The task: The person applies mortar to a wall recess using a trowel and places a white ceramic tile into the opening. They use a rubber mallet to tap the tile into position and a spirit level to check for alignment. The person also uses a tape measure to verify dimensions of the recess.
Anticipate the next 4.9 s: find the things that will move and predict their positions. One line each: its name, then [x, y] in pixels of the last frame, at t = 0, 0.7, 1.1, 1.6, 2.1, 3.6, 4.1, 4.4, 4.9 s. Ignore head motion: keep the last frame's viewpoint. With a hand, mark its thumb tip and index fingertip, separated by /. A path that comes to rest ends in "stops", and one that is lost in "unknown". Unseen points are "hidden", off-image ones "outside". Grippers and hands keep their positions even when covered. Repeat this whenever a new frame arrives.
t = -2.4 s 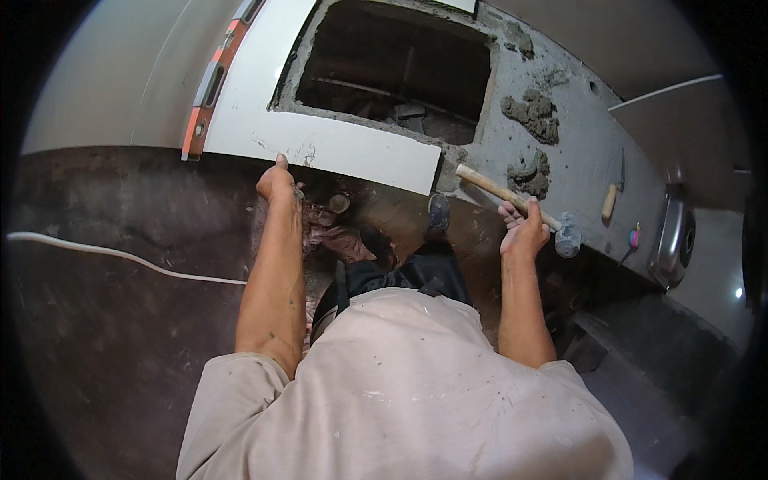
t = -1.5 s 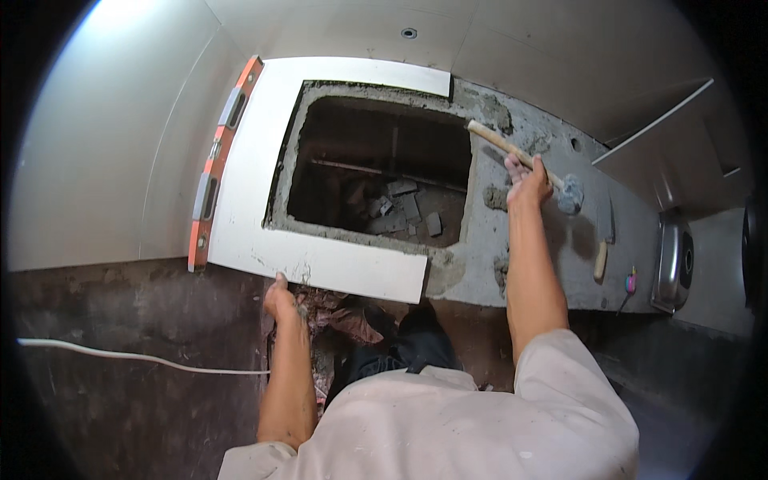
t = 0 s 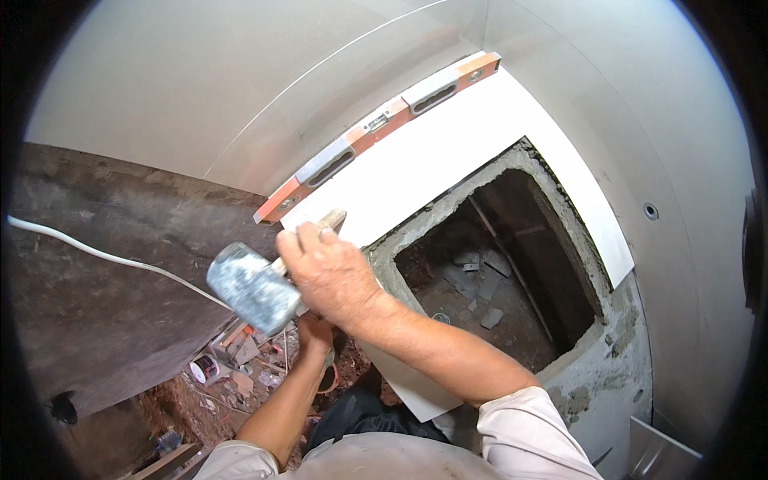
rubber mallet with wooden handle: [278, 266] [260, 241] [374, 202] [349, 231] [345, 227] [455, 405] [437, 379] [379, 292] [350, 240]
left hand: [331, 304]/[330, 299] [334, 311]/[333, 309] [344, 302]/[344, 312] [359, 294]/[355, 306] [361, 290]/[357, 302] [358, 286]/[356, 296] [360, 288]/[357, 298] [360, 289]/[357, 301] [359, 293]/[356, 305]
right hand: [299, 256]/[300, 247] [290, 238]/[293, 230] [389, 233]/[389, 201] [373, 258]/[363, 234] [363, 251]/[357, 228] [462, 428]/[457, 407] [448, 406]/[442, 382] [399, 322]/[391, 295] [370, 263]/[359, 235]

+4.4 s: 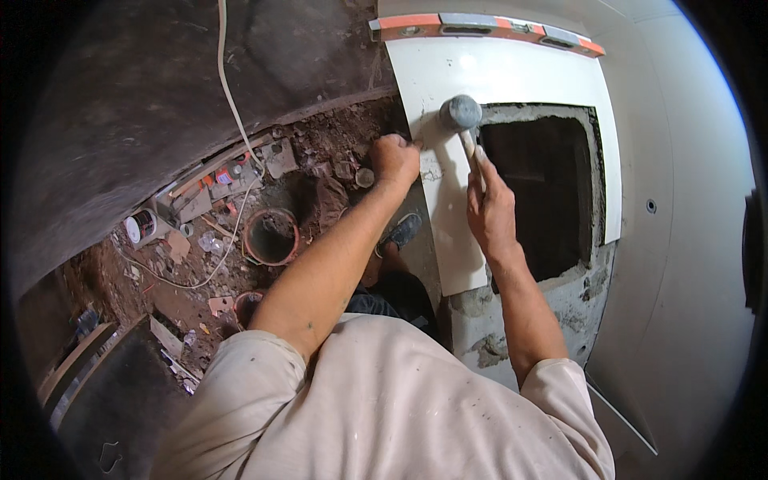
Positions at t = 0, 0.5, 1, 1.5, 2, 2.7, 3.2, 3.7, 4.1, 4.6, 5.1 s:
rubber mallet with wooden handle: [469, 146] [469, 90] [471, 75] [463, 91] [498, 332] [472, 322] [434, 287] [489, 99] [459, 87] [453, 91] [448, 92]
left hand: [420, 143]/[411, 153] [421, 146]/[412, 156] [421, 146]/[412, 157] [420, 146]/[410, 157] [414, 137]/[403, 146] [417, 136]/[406, 142] [417, 139]/[409, 148] [407, 144]/[397, 153] [399, 152]/[395, 161] [392, 160]/[389, 166] [388, 156]/[389, 162]
right hand: [475, 180]/[482, 153] [477, 117]/[483, 90] [474, 106]/[480, 81] [471, 124]/[472, 103] [496, 334]/[490, 325] [461, 329]/[475, 310] [443, 311]/[442, 291] [482, 136]/[492, 106] [467, 133]/[469, 102] [461, 139]/[463, 107] [460, 138]/[459, 109]

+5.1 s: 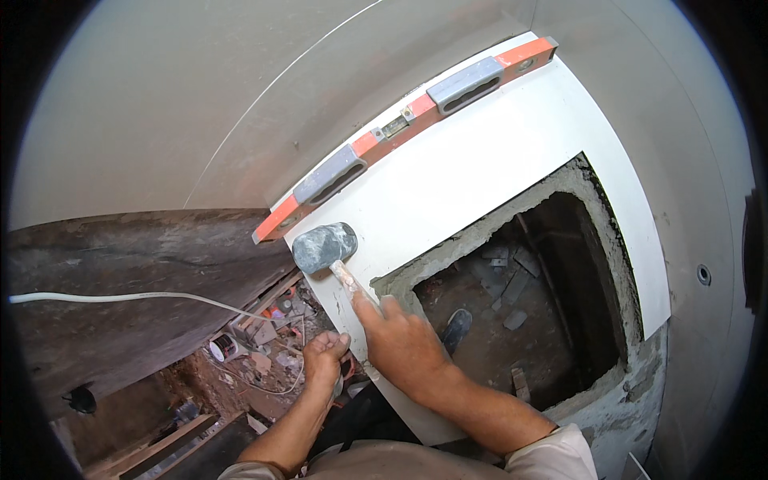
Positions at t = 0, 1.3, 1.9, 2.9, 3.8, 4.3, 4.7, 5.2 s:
rubber mallet with wooden handle: [347, 280] [519, 466] [500, 474] stops
orange spirit level: [394, 127] [394, 127] [394, 127] [434, 367] [639, 472] [659, 274] [645, 222] [651, 230]
left hand: [345, 334]/[345, 341] [293, 283]/[303, 291] [311, 353]/[318, 347] [270, 367]/[301, 333] [641, 346]/[656, 305] [414, 433]/[419, 427] [317, 423]/[310, 430] [326, 418]/[318, 422]
right hand: [374, 328]/[364, 294] [504, 471]/[519, 471] [543, 448]/[553, 440] [489, 393]/[501, 391] outside [656, 301]/[665, 298] [649, 241]/[656, 242] [654, 302]/[677, 292]

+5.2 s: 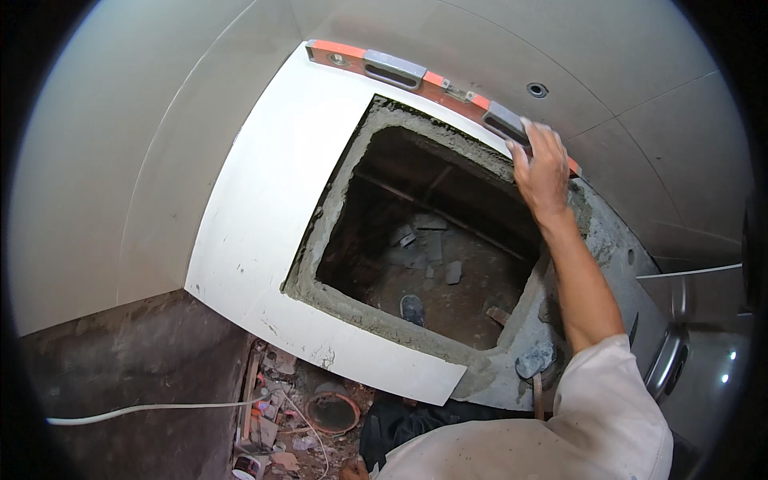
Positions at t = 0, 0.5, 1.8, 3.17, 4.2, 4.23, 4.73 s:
orange spirit level: [456, 96] [455, 95] [453, 91] [492, 422] [337, 363] stops
left hand: [360, 457]/[357, 466] [360, 453]/[357, 458] [361, 457]/[361, 458] [456, 446]/[461, 423] [397, 442]/[390, 433] stops
right hand: [514, 143]/[526, 119] [534, 163]/[541, 144] [496, 122]/[503, 105] [529, 424]/[545, 408] [395, 381]/[401, 366] [394, 380]/[401, 365] [419, 380]/[426, 360]

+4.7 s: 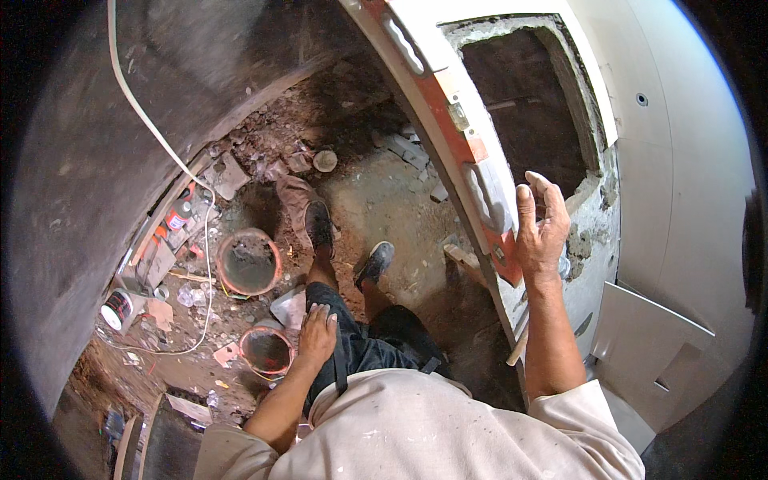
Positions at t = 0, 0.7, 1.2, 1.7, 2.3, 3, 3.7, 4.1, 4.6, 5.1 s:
left hand: [333, 318]/[325, 307] [326, 322]/[312, 305] [288, 287]/[281, 292] [312, 124]/[313, 130] outside/[337, 5] [371, 5]/[335, 9] stops
right hand: [520, 189]/[530, 176] [535, 200]/[527, 194] [554, 274]/[554, 273] [512, 302]/[522, 288] [488, 282]/[503, 261] stops

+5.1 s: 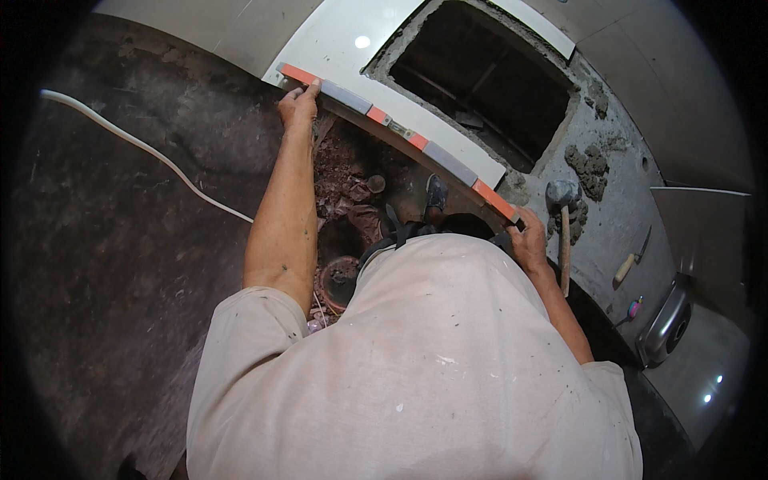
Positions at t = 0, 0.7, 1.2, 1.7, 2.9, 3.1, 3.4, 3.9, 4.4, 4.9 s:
orange spirit level: [398, 128] [398, 128] [400, 128] [400, 128] [403, 124] [497, 154] [618, 243] [619, 233] [623, 236] [626, 228]
left hand: [320, 81]/[303, 91] [320, 79]/[305, 91] [321, 80]/[306, 90] [322, 80]/[306, 90] [336, 244]/[333, 248] [326, 248]/[328, 252] [337, 261]/[338, 265] [392, 301]/[388, 304] [417, 326]/[408, 331] [402, 322]/[393, 321]
right hand: [511, 229]/[515, 209] [509, 229]/[512, 208] [512, 230]/[516, 209] [512, 230]/[516, 210] [475, 194]/[483, 189] [528, 248]/[538, 240] [586, 305]/[594, 303] [599, 280]/[598, 278] [592, 282]/[608, 277] [592, 270]/[611, 262]

